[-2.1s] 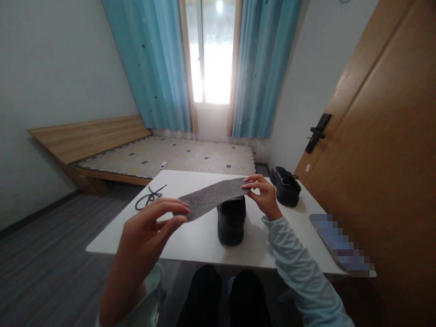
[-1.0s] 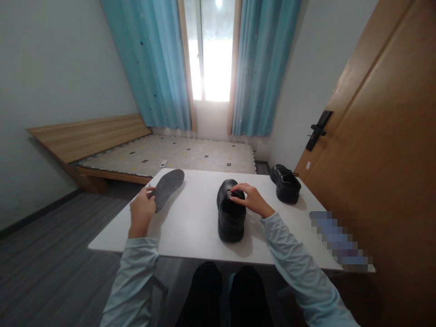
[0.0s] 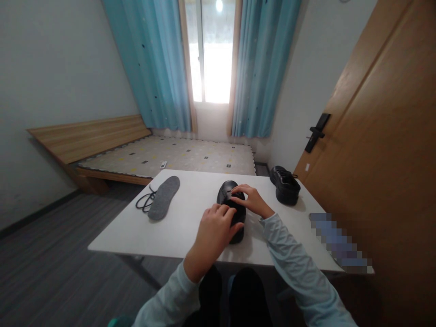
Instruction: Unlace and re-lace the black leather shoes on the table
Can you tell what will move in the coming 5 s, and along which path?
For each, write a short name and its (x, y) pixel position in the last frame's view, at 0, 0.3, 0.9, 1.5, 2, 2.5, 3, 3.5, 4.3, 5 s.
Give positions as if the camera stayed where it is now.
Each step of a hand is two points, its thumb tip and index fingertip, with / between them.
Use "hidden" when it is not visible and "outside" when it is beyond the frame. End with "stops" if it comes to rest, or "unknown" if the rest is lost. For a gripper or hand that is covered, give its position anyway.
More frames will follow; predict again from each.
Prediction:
black leather shoe: (231, 207) (231, 206) (221, 201) (178, 186) (171, 192) (162, 194) stops
black leather shoe: (285, 186) (285, 186) (285, 186) (285, 186) (285, 186) (285, 186) (285, 186) (285, 186) (281, 183) (269, 183)
black shoelace: (288, 175) (288, 175) (288, 175) (288, 175) (288, 175) (288, 175) (288, 175) (288, 175) (285, 175) (271, 173)
left hand: (239, 224)/(236, 214) (241, 230)/(241, 220) (222, 217)/(227, 213) (177, 200)/(178, 198) (166, 203)/(166, 203) (180, 196)/(178, 190) (224, 197)/(227, 196) (225, 206)/(228, 206) (223, 207)/(227, 208) (222, 203)/(225, 202)
right hand: (232, 199)/(231, 194) (233, 195)/(232, 193) (240, 189)/(237, 191) (238, 203)/(235, 205) (238, 204)/(235, 205) (238, 203)/(235, 205) (237, 201)/(234, 203) (260, 183)/(258, 180) (282, 190)/(284, 185) (269, 182)/(270, 180)

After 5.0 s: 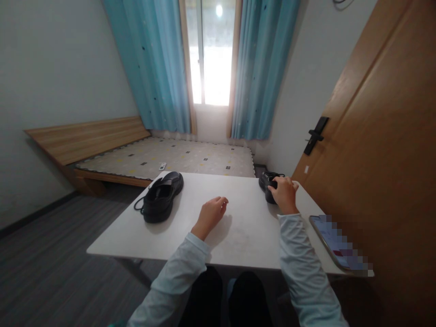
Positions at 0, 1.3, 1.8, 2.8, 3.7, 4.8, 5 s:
black leather shoe: (270, 185) (240, 205) (236, 208) (237, 212) stops
black shoelace: (272, 175) (240, 193) (237, 194) (234, 194) (240, 189) (246, 182) (239, 192)
left hand: (224, 205)/(227, 204) (231, 202)/(229, 198) (230, 199)/(230, 194) (231, 199)/(231, 193) (238, 202)/(236, 183) (235, 202)/(236, 191) (235, 203)/(236, 193)
right hand: (270, 184)/(272, 182) (229, 217)/(228, 220) (226, 225)/(229, 218) (234, 195)/(236, 196) (242, 188)/(243, 189) (255, 177)/(256, 176) (249, 183)/(251, 179)

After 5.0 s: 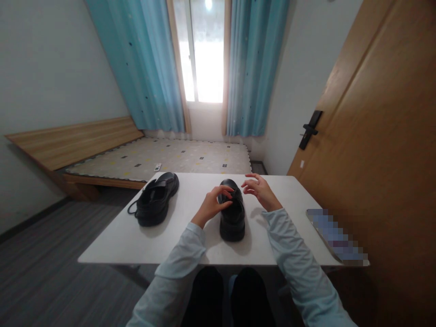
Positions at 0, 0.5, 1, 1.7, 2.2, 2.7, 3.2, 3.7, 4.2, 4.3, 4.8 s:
black shoelace: (235, 191) (228, 197) (230, 195) (231, 196) (233, 195) (233, 193) (237, 191) (249, 196) (241, 203) (241, 203) (235, 198)
left hand: (231, 203)/(232, 192) (208, 182)/(215, 182) (230, 200)/(229, 196) (227, 201)/(229, 197) (229, 200)/(231, 196) (229, 199)/(231, 196) (229, 200)/(230, 195) (226, 199)/(228, 194) (226, 193)/(226, 193) (227, 194)/(227, 193) (229, 197)/(228, 194)
right hand: (245, 181)/(246, 177) (235, 195)/(236, 195) (236, 201)/(232, 198) (234, 199)/(233, 198) (235, 197)/(235, 195) (236, 193)/(234, 192) (239, 185)/(240, 184) (258, 173)/(253, 177) (252, 179)/(240, 188) (242, 185)/(239, 187) (232, 195)/(236, 196)

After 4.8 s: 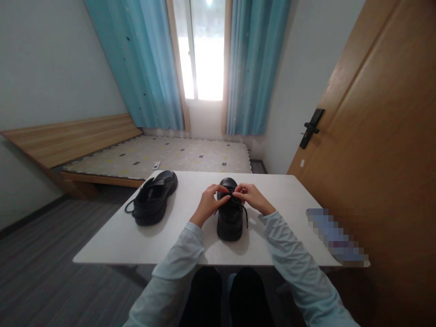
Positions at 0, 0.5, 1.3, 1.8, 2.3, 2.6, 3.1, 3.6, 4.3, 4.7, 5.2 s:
black shoelace: (235, 197) (236, 195) (243, 182) (243, 179) (225, 195) (226, 195) (226, 195) (225, 195) (224, 195) (222, 191) (220, 190)
left hand: (229, 197)/(227, 193) (228, 196)/(228, 193) (228, 196)/(227, 194) (228, 196)/(226, 194) (226, 194)/(224, 195) (226, 194)/(225, 194) (226, 191)/(224, 193) (227, 195)/(225, 191) (225, 194)/(224, 193) (222, 189)/(217, 187) (221, 189)/(217, 186)
right hand: (232, 194)/(236, 195) (233, 189)/(236, 190) (248, 179)/(251, 176) (249, 177)/(251, 179) (232, 202)/(231, 191) stops

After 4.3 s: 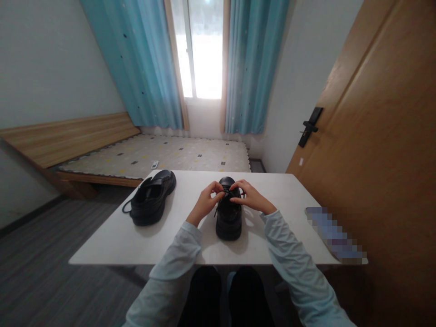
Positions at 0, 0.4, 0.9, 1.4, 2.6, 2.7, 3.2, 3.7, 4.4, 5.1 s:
black shoelace: (223, 194) (220, 190) (218, 189) (216, 201) (235, 190) stops
left hand: (224, 193)/(222, 193) (220, 189)/(216, 186) (219, 188)/(215, 185) (206, 184)/(210, 185) (227, 197)/(226, 188) stops
right hand: (231, 200)/(230, 191) (231, 200)/(231, 191) (231, 200)/(230, 191) (231, 200)/(231, 192) (235, 188)/(235, 189) (235, 188)/(235, 189) (234, 193)/(234, 187) (241, 188)/(237, 187) (239, 187)/(234, 186) (236, 190)/(239, 190)

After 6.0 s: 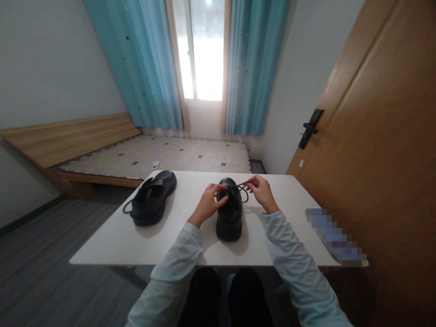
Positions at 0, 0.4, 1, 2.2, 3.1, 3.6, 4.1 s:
black shoelace: (241, 188) (240, 187) (241, 186) (228, 190) stops
left hand: (227, 198)/(227, 191) (226, 198)/(227, 191) (226, 198)/(227, 190) (222, 192)/(222, 191) (221, 189)/(221, 191) (225, 195)/(223, 192) (223, 192)/(222, 193)
right hand: (244, 183)/(248, 183) (245, 180)/(249, 181) (246, 179)/(247, 179) (231, 199)/(231, 186) stops

